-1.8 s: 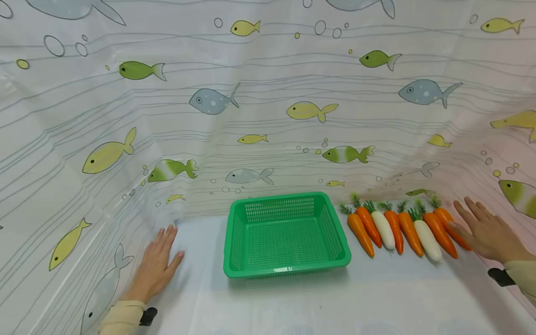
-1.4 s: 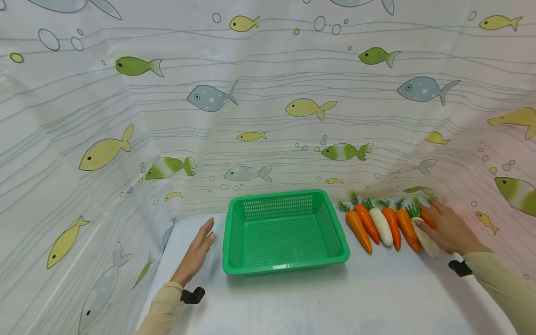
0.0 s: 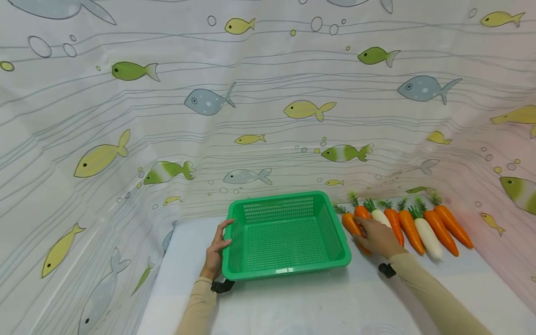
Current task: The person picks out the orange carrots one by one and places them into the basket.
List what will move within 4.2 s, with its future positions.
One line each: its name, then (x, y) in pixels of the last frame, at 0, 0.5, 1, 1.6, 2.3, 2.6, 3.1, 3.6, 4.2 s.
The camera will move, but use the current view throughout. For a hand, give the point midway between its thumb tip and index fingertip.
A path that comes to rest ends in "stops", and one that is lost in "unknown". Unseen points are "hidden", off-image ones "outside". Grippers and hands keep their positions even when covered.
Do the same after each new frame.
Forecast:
light orange carrot: (355, 232) (354, 232) (355, 236) (354, 233) (354, 214) (347, 210) (334, 210) (319, 215) (301, 220)
right hand: (350, 229) (343, 225) (343, 224) (348, 220) (350, 203) (342, 198) (329, 197) (315, 202) (295, 208)

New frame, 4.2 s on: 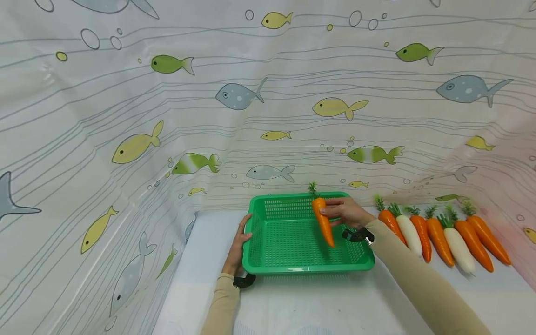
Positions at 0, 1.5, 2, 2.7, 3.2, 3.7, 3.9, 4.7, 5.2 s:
light orange carrot: (323, 221) (286, 230) (277, 235) (267, 238) (268, 240) stops
right hand: (317, 207) (280, 219) (271, 225) (261, 231) (262, 231) stops

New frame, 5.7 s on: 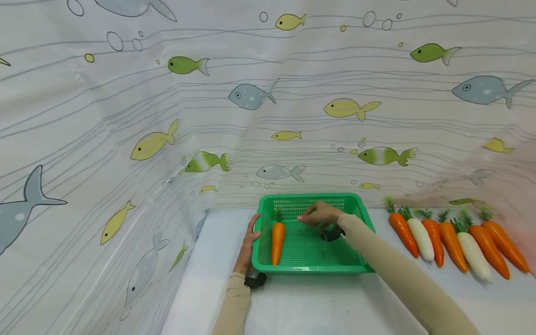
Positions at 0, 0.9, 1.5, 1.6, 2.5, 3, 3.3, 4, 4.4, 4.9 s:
dark orange carrot: (404, 234) (404, 234) (404, 234) (404, 234) (401, 235) (401, 236) (400, 238) (390, 229) (387, 222) (383, 220)
right hand: (296, 219) (370, 203) (392, 219) (392, 219) (388, 223) (387, 227) (386, 228) (382, 213) (381, 206) (378, 202)

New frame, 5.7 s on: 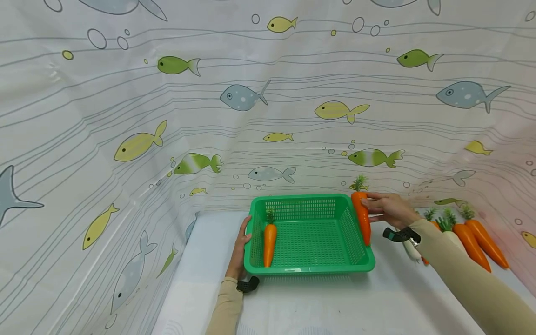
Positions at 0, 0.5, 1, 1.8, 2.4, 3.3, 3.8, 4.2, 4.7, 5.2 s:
dark orange carrot: (362, 215) (344, 220) (329, 224) (311, 230) (300, 238) (290, 244) (285, 243) stops
right hand: (358, 198) (340, 202) (324, 207) (306, 214) (296, 223) (284, 234) (279, 233) stops

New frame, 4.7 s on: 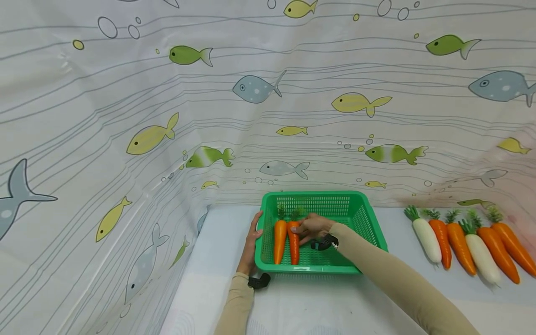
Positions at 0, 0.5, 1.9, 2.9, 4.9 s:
right hand: (286, 231) (289, 230) (290, 230) (307, 228) unknown

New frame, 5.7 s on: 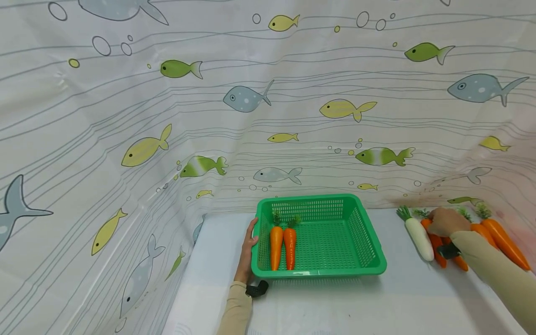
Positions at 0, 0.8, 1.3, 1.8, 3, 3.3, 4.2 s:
dark orange carrot: (436, 242) hidden hidden (424, 226) (383, 214) (374, 213) (344, 220)

